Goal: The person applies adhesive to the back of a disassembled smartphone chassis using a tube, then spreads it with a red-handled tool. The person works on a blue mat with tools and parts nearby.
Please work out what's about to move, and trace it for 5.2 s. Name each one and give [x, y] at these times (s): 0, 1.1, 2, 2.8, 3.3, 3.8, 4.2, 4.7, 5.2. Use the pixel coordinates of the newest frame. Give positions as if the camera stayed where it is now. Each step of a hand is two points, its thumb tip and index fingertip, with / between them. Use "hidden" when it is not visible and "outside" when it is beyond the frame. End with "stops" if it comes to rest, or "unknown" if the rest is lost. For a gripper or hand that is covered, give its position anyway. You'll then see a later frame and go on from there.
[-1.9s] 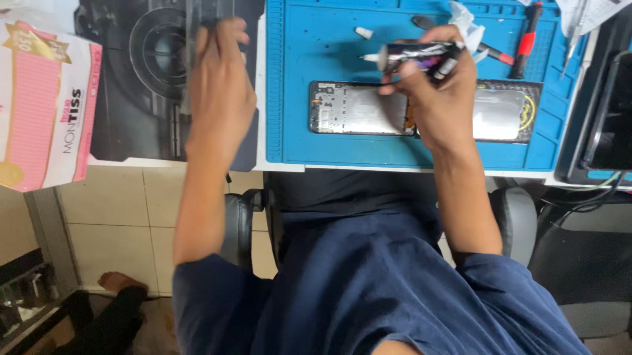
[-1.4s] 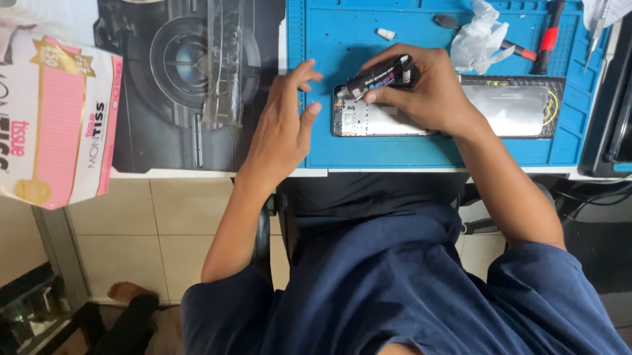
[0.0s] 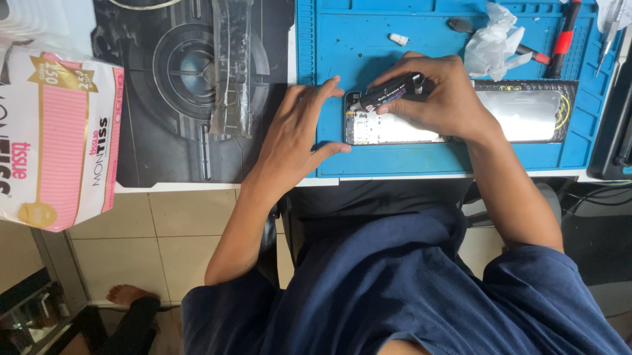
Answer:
black adhesive tube: [389, 93] [390, 89] [390, 85] [391, 90] [391, 88] [390, 91] [390, 87] [390, 90] [415, 110]
left hand: [350, 154]/[334, 76] [351, 150]/[335, 76] [351, 151]/[335, 75] [352, 150]/[335, 75] [352, 150]/[335, 77] [338, 128]/[335, 76] [304, 102]/[308, 90] [297, 94]/[299, 85] [314, 103]/[304, 106]
right hand: [382, 114]/[378, 86] [380, 110]/[379, 83] [378, 106]/[378, 80] [379, 110]/[381, 81] [378, 107]/[382, 79] [377, 111]/[381, 81] [377, 107]/[382, 79] [376, 107]/[382, 82] [399, 124]/[411, 96]

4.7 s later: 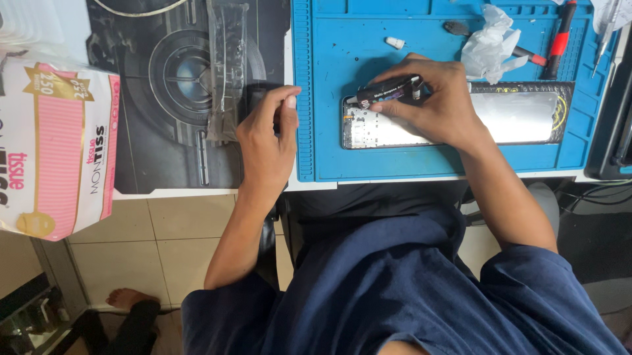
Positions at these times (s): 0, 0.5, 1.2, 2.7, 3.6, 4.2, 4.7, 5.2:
black adhesive tube: [387, 92] [412, 112] [377, 132] [376, 132] [377, 131] [382, 131] [379, 130] [387, 131]
left hand: [294, 98]/[296, 89] [311, 106]/[301, 109] [309, 111]/[308, 99] [312, 112]/[309, 104] stops
right hand: [373, 109]/[379, 84] [397, 125]/[408, 98] [366, 136]/[384, 116] [369, 134]/[386, 116] [369, 135]/[387, 117] [371, 135]/[391, 117] [370, 135]/[390, 118] [375, 135]/[397, 119]

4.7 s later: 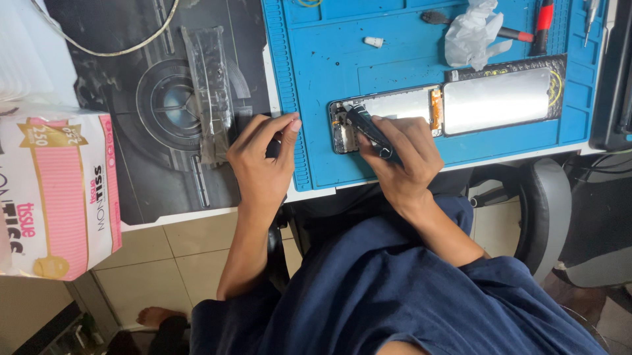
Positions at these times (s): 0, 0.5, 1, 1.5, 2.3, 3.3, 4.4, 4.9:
black adhesive tube: [369, 131] [378, 131] [385, 132] [379, 131] [382, 132] [388, 132] [395, 131] [394, 130]
right hand: [361, 136]/[379, 118] [367, 136]/[386, 118] [372, 134]/[391, 116] [369, 135]/[389, 118] [371, 135]/[391, 117] [375, 134]/[395, 117] [381, 132]/[402, 116] [381, 132]/[403, 115]

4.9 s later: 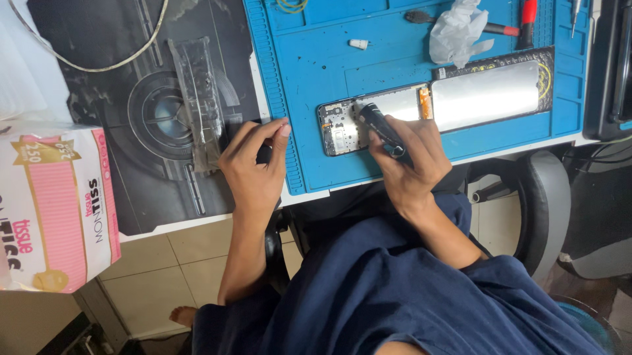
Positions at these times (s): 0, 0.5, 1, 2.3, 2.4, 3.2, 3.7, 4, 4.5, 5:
black adhesive tube: [383, 130] [384, 130] [390, 130] [397, 130] [393, 129] [393, 130] [401, 129] [400, 128] [410, 127] [408, 129]
right hand: [371, 133]/[390, 115] [375, 132]/[394, 116] [378, 132]/[397, 115] [385, 130]/[403, 115] [382, 131]/[402, 115] [382, 130]/[402, 115] [388, 130]/[409, 113] [390, 129]/[411, 114] [396, 128]/[417, 113] [395, 130]/[417, 115]

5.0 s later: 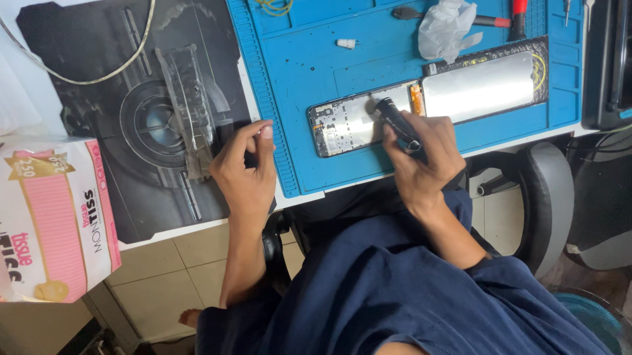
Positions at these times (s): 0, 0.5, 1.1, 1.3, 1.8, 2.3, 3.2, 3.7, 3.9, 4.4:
black adhesive tube: [399, 125] [394, 126] [402, 124] [395, 126] [402, 124] [397, 124] [414, 121] stops
left hand: [269, 128]/[266, 121] [271, 130]/[269, 125] [280, 132]/[270, 137] [279, 131]/[269, 141] [266, 126]/[264, 117] [277, 132]/[269, 144] [279, 132]/[267, 149] [265, 124]/[266, 119] [276, 130]/[272, 131] [278, 131]/[263, 134]
right hand: [387, 126]/[406, 111] [384, 127]/[404, 111] [389, 125]/[409, 109] [384, 125]/[403, 109] [388, 125]/[407, 109] [387, 125]/[407, 109] [401, 121]/[422, 106] [402, 121]/[423, 106] stops

